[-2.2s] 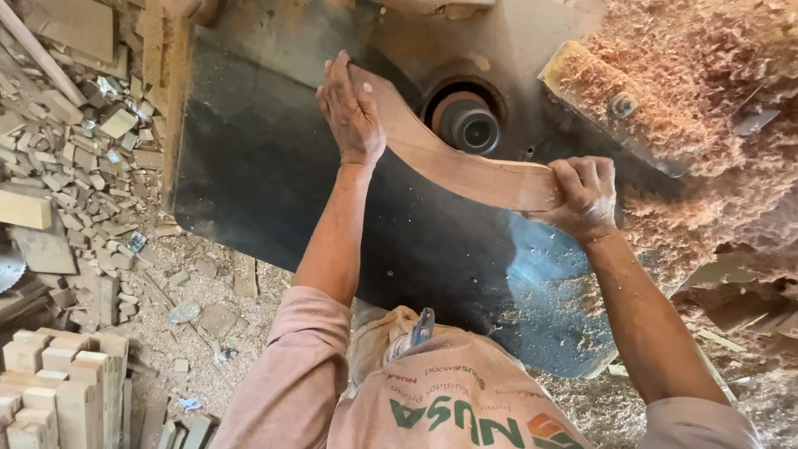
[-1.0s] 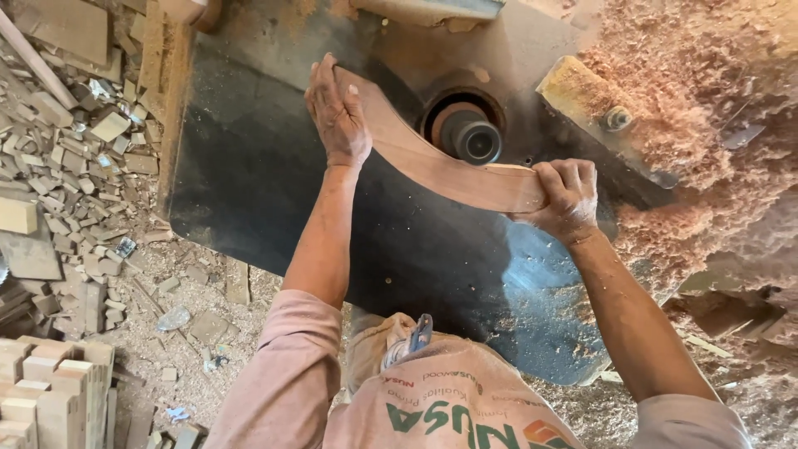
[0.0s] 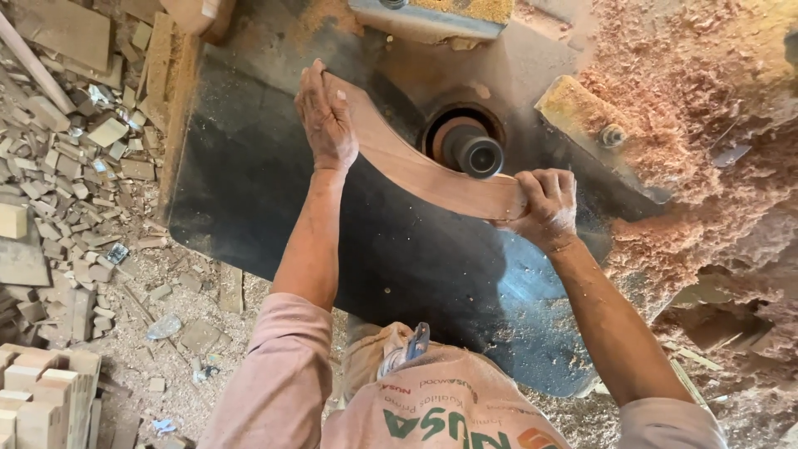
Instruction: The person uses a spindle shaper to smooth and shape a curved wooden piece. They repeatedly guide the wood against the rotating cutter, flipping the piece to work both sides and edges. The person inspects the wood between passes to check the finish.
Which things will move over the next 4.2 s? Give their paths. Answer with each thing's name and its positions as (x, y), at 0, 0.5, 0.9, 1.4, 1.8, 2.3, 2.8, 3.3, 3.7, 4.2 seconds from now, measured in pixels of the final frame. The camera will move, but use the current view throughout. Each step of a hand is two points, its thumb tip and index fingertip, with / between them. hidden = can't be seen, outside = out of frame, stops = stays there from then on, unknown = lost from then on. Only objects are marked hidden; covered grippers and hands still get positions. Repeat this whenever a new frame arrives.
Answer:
curved wooden piece: (414, 175) (446, 219) (451, 199) (443, 190) (440, 188) (436, 186) (429, 183) (426, 181) (416, 177) (412, 260)
left hand: (336, 92)/(319, 65) (378, 139)/(358, 109) (379, 117)/(366, 89) (369, 107)/(355, 78) (363, 101)/(348, 74) (357, 98)/(342, 71) (352, 95)/(336, 69) (348, 93)/(332, 67) (341, 93)/(325, 65) (347, 183)/(326, 155)
right hand: (488, 213)/(520, 181) (526, 256)/(544, 224) (520, 244)/(556, 204) (512, 238)/(548, 197) (509, 223)/(541, 193) (504, 223)/(538, 192) (503, 216)/(533, 190) (495, 217)/(529, 186) (489, 215)/(524, 183) (479, 303)/(504, 262)

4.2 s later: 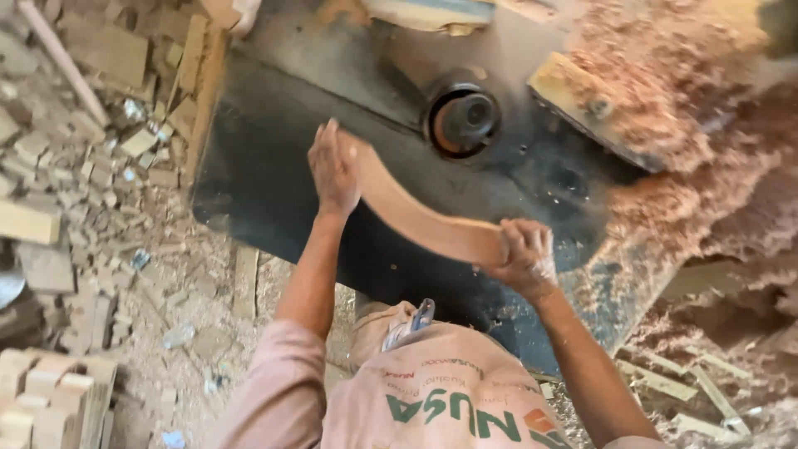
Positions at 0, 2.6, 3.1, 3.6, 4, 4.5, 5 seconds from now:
curved wooden piece: (414, 222) (305, 375) (386, 380) (430, 352) (422, 372) (429, 358) (426, 380)
left hand: (353, 149)/(334, 124) (266, 368)/(282, 345) (342, 362)/(364, 361) (399, 401)/(370, 337) (365, 322)/(368, 302) (381, 439)/(406, 420) (370, 321)/(342, 288)
right hand: (480, 268)/(502, 223) (549, 382)/(537, 372) (382, 434)/(408, 404) (414, 406)/(429, 383) (400, 429)/(417, 401) (412, 415)/(427, 390) (411, 438)/(420, 407)

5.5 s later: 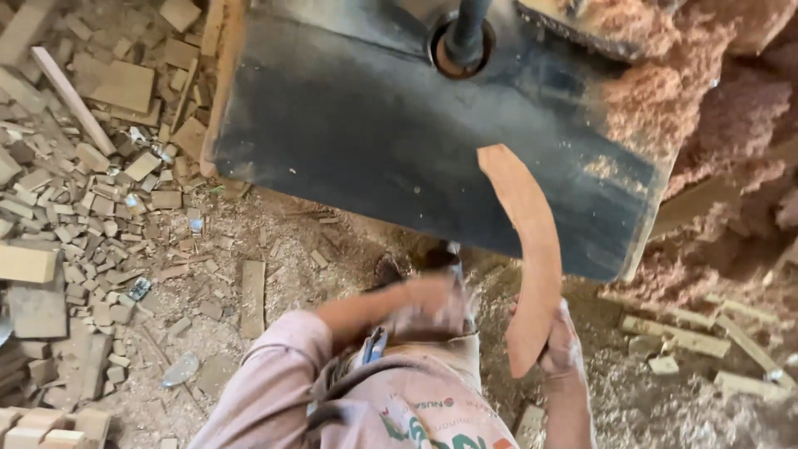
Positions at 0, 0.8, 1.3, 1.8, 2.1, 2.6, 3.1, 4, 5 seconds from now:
curved wooden piece: (541, 253) (492, 186) (494, 143) (495, 105) (496, 96) (493, 92) (489, 90) (479, 72) (497, 102)
left hand: (451, 315)/(472, 294) (432, 127)/(415, 110) (428, 82)/(419, 73) (430, 45)/(419, 37) (431, 36)/(421, 28) (428, 32)/(419, 24) (426, 29)/(415, 21) (411, 13)/(404, 8) (433, 39)/(422, 31)
right hand: (554, 301)/(535, 286) (540, 229)/(561, 184) (548, 181)/(567, 139) (546, 141)/(568, 98) (547, 130)/(568, 89) (543, 125)/(565, 84) (544, 125)/(563, 84) (535, 85)/(552, 64) (554, 136)/(571, 96)

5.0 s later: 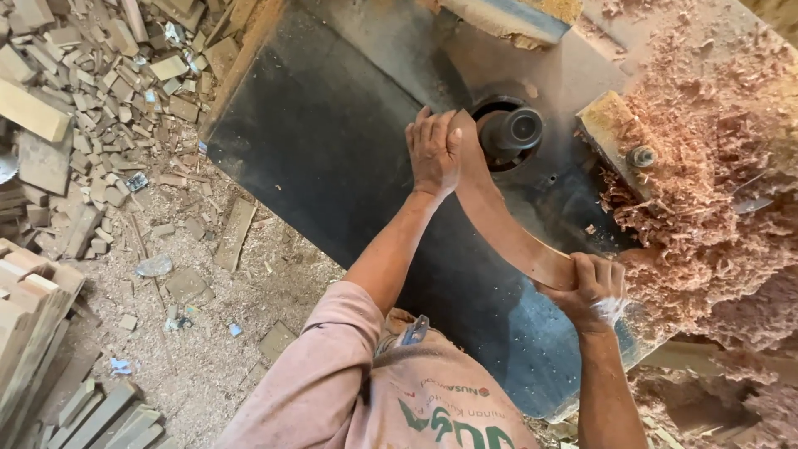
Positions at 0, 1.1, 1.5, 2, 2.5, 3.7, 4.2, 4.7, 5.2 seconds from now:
curved wooden piece: (496, 227) (494, 217) (494, 214) (497, 234) (497, 227) (498, 217) (493, 214) (493, 208) (487, 198)
left hand: (459, 130)/(453, 113) (458, 120)/(454, 103) (458, 117)/(455, 99) (460, 138)/(454, 120) (462, 131)/(458, 114) (454, 120)/(453, 105) (451, 117)/(449, 101) (450, 109)/(446, 93) (444, 98)/(442, 83)
right hand: (538, 283)/(573, 258) (535, 272)/(574, 250) (537, 270)/(573, 246) (540, 287)/(575, 262) (540, 282)/(577, 258) (533, 272)/(574, 251) (528, 265)/(569, 244) (534, 252)/(567, 238) (529, 242)/(564, 227)

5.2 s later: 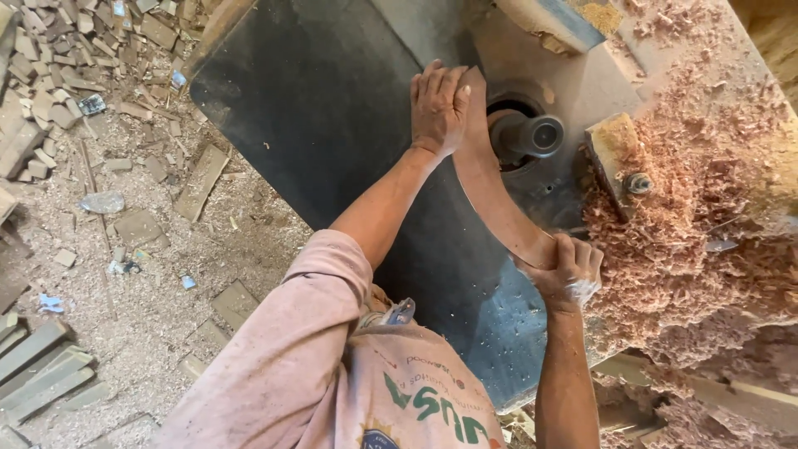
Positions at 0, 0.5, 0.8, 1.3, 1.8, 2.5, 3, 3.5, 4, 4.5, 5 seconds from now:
curved wooden piece: (487, 198) (485, 190) (483, 186) (475, 213) (486, 218) (489, 207) (489, 208) (485, 196) (483, 190) (483, 183) (480, 177)
left hand: (465, 87)/(465, 70) (462, 80)/(462, 63) (460, 74)/(461, 57) (455, 107)/(453, 90) (471, 118)/(467, 101) (474, 107)/(472, 89) (470, 99)/(469, 81) (467, 88)/(466, 71) (465, 81)/(464, 64) (463, 74)/(463, 57) (460, 67)/(461, 50)
right hand: (519, 249)/(556, 241) (512, 244)/(553, 234) (515, 238)/(551, 229) (504, 272)/(545, 257) (516, 281)/(558, 264) (521, 273)/(560, 258) (516, 261)/(557, 252) (516, 251)/(556, 243) (513, 246)/(555, 236) (513, 240)/(553, 232) (512, 234)/(552, 225)

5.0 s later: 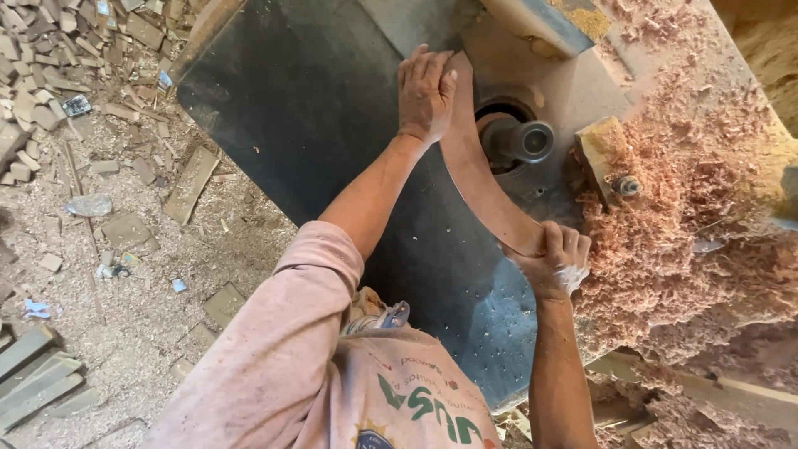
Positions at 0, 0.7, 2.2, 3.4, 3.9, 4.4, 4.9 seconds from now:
curved wooden piece: (471, 181) (464, 201) (484, 216) (484, 199) (482, 192) (480, 189) (478, 180)
left hand: (450, 72)/(451, 54) (441, 92)/(439, 75) (465, 114)/(464, 98) (462, 96)/(462, 78) (462, 89)/(461, 71) (461, 83)/(459, 64) (455, 76)/(454, 58)
right hand: (504, 238)/(543, 228) (496, 256)/(536, 245) (513, 275)/(552, 263) (517, 256)/(554, 249) (520, 249)/(553, 240) (516, 245)/(554, 238) (516, 239)/(553, 228)

